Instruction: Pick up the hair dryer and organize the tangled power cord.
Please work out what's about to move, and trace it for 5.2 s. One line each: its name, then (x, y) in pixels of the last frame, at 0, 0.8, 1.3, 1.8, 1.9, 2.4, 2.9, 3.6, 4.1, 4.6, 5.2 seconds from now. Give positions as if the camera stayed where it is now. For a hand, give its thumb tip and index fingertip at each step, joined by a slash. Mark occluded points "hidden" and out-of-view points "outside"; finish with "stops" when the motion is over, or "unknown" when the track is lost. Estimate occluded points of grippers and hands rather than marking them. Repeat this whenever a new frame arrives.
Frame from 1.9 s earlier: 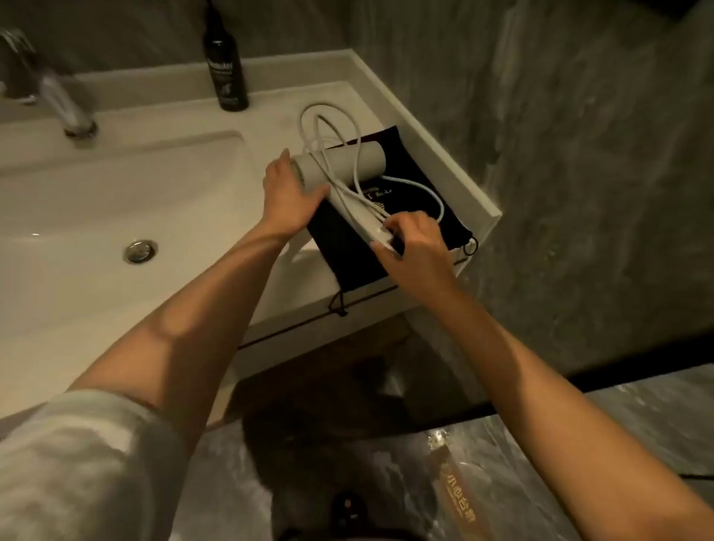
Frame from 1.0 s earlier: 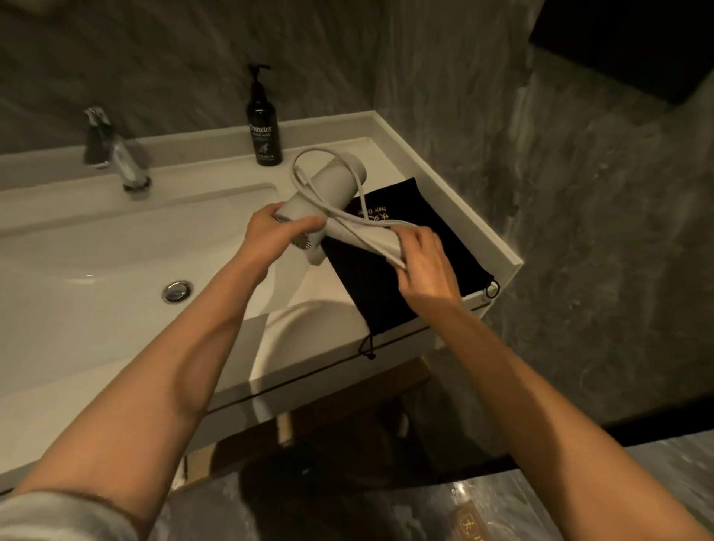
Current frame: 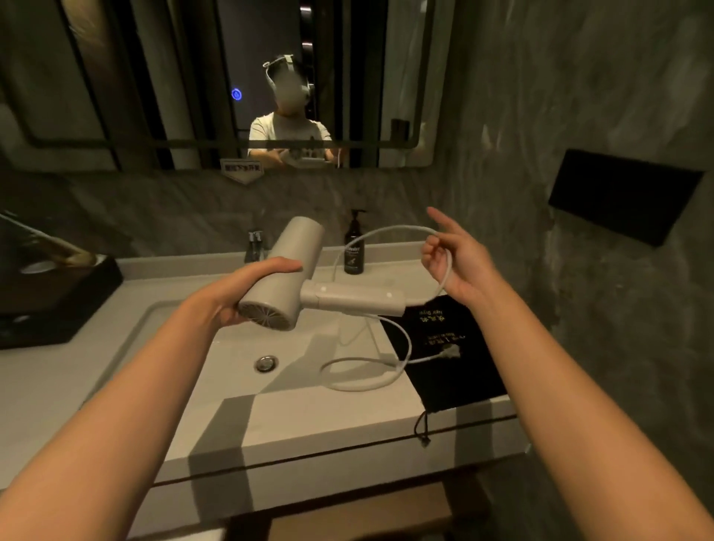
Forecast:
white hair dryer with cord: (301, 288) (266, 184) (295, 223) (303, 168) (299, 157) (280, 192) (295, 199) (289, 178) (307, 169) (303, 152) (328, 200)
left hand: (302, 268)/(300, 280) (260, 168)/(245, 187) (306, 215)/(288, 193) (295, 151)/(299, 160) (284, 142)/(285, 153) (287, 184)/(255, 161) (292, 183)/(286, 161) (297, 171)/(265, 148) (290, 151)/(294, 149) (307, 138)/(268, 137) (328, 184)/(326, 163)
right hand: (432, 237)/(427, 214) (335, 225)/(317, 226) (355, 199)/(361, 198) (343, 180)/(340, 187) (335, 188)/(321, 194) (398, 134)/(388, 128) (374, 167)/(371, 172) (387, 181)/(384, 183) (381, 147)/(374, 158) (392, 217)/(381, 220) (399, 151)/(397, 153)

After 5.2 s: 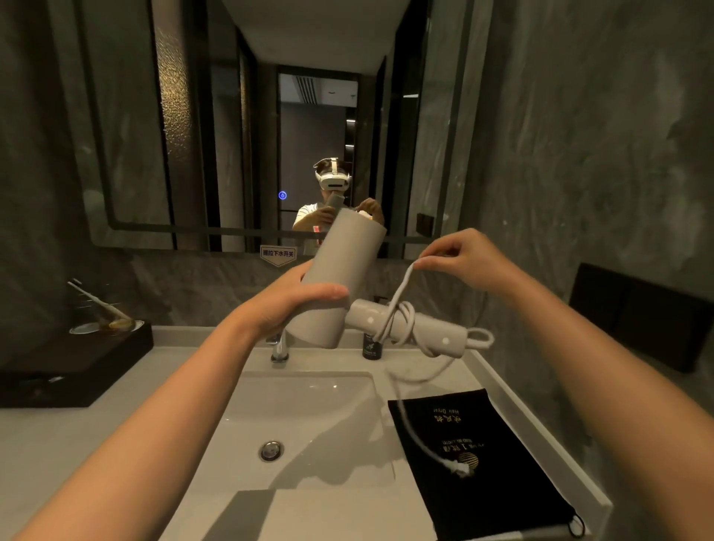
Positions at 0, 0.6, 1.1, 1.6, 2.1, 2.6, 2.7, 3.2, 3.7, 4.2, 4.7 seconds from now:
white hair dryer with cord: (347, 303) (332, 249) (352, 296) (352, 253) (342, 239) (349, 281) (347, 273) (332, 249) (354, 302) (337, 271) (338, 290)
left hand: (346, 296)/(348, 272) (333, 240)/(302, 234) (359, 288)/(346, 258) (345, 245)/(345, 238) (349, 234)/(312, 209) (341, 282)/(345, 251) (329, 266)/(339, 253) (338, 236)/(312, 232) (362, 300)/(356, 260) (335, 261)/(331, 257) (337, 280)/(311, 269)
right hand: (414, 264)/(413, 264) (419, 297)/(410, 299) (418, 261)/(414, 259) (423, 261)/(414, 255) (430, 288)/(417, 286) (420, 256)/(420, 259) (416, 245)/(414, 259) (394, 301)/(385, 303) (405, 259)/(412, 253) (415, 295)/(403, 297) (413, 293)/(406, 281)

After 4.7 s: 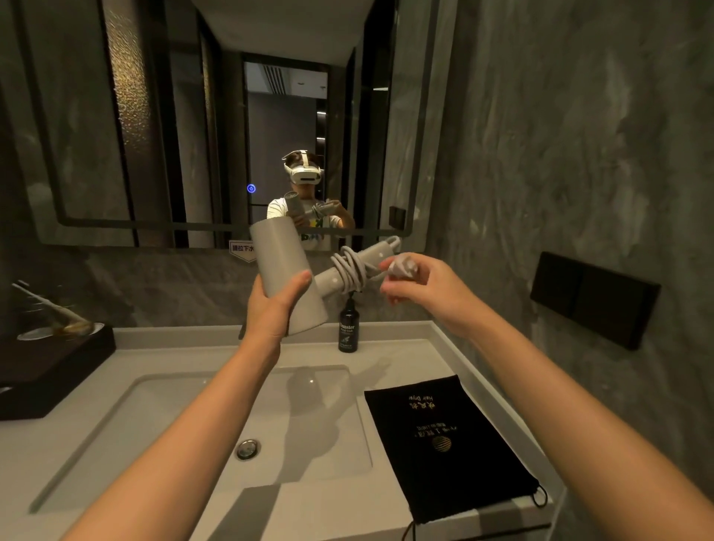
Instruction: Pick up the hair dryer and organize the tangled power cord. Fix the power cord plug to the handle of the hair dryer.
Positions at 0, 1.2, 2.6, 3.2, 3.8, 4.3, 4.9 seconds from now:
white hair dryer with cord: (310, 284) (374, 381) (361, 401) (396, 432) (438, 424) (434, 427) (423, 427)
left hand: (309, 274)/(282, 264) (436, 365)/(416, 296) (408, 340)/(412, 343) (439, 382)/(445, 386) (465, 393)/(471, 389) (461, 394)/(470, 394) (445, 383)/(456, 392)
right hand: (385, 285)/(378, 273) (404, 271)/(396, 289) (430, 299)/(424, 299) (449, 361)/(447, 350) (474, 358)/(478, 362) (470, 360)/(473, 364) (483, 342)/(475, 348)

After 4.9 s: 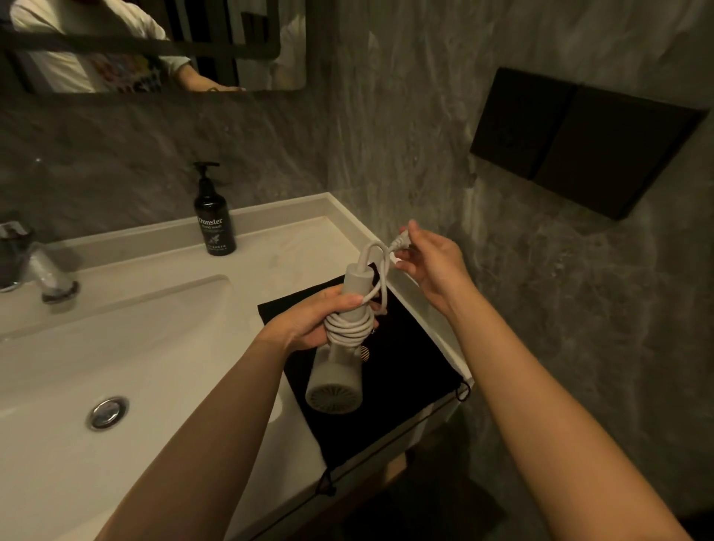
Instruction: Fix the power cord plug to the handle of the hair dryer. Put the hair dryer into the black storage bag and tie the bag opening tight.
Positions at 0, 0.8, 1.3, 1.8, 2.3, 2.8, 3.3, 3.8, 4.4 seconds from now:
white hair dryer with cord: (340, 357) (331, 329) (328, 333) (330, 323) (324, 320) (314, 312) (338, 294) (374, 339) (447, 385)
left hand: (367, 302)/(378, 299) (369, 247)/(381, 269) (375, 254)/(384, 286) (379, 259)/(372, 264) (378, 257)/(370, 267) (388, 314)/(386, 304) (381, 253)/(354, 213) (382, 316)/(352, 314) (394, 446)/(374, 403)
right hand: (407, 224)/(398, 235) (405, 239)/(377, 250) (385, 242)/(386, 264) (407, 241)/(386, 242) (397, 245)/(390, 230) (384, 263)/(389, 311) (404, 296)/(409, 312) (401, 396)/(426, 383) (483, 437)/(484, 431)

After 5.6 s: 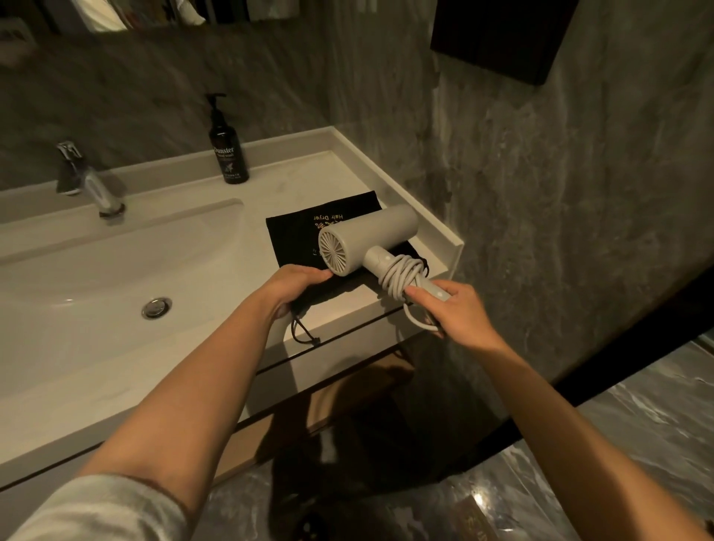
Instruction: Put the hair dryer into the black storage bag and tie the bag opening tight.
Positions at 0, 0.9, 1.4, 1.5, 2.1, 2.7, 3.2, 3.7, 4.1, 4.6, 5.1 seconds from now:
white hair dryer with cord: (374, 254) (380, 265) (376, 270) (367, 278) (369, 287) (369, 278) (368, 282) (368, 285) (364, 279) (356, 147) (354, 160)
black drawstring storage bag: (332, 245) (334, 255) (335, 249) (339, 248) (349, 250) (355, 246) (354, 239) (351, 247) (354, 244) (329, 206) (315, 201)
left hand: (334, 276)/(332, 280) (332, 305)/(338, 297) (313, 266)/(319, 268) (309, 257)/(317, 256) (313, 243)/(318, 243) (327, 251)/(330, 252) (328, 261)/(331, 263) (343, 309)/(316, 303) (324, 283)/(332, 274) (307, 136)/(311, 133) outside/(264, 23)
right hand: (407, 288)/(410, 299) (413, 295)/(415, 307) (418, 305)/(417, 310) (417, 312)/(413, 312) (419, 306)/(429, 332) (371, 303)/(381, 281) (367, 283)/(379, 276) (421, 281)/(440, 265) (426, 267)/(422, 266) (427, 164)/(420, 167) (377, 107)/(386, 121)

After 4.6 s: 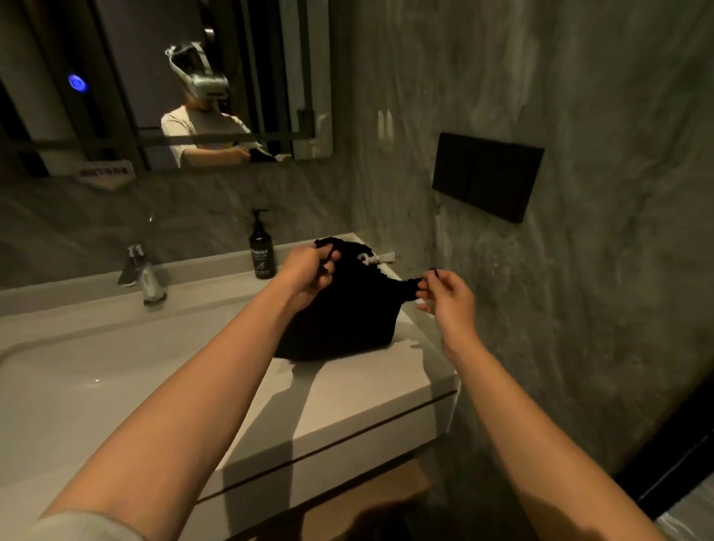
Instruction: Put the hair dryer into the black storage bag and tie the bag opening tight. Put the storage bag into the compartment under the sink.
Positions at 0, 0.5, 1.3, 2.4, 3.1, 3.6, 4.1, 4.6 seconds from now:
black drawstring storage bag: (344, 307) (332, 303) (330, 290) (335, 302) (347, 295) (344, 300) (342, 298) (345, 306)
left hand: (330, 249)/(333, 248) (310, 155)/(305, 177) (243, 168)/(257, 174) (312, 78)/(319, 99) (377, 237)/(365, 232) (363, 243)/(359, 234) (358, 237)/(356, 233) (313, 269)/(300, 277)
right hand: (431, 274)/(424, 276) (387, 230)/(395, 240) (401, 221)/(398, 226) (329, 195)/(334, 216) (348, 123)/(339, 141) (416, 172)/(404, 179) (342, 276)/(345, 227) (348, 270)/(353, 252)

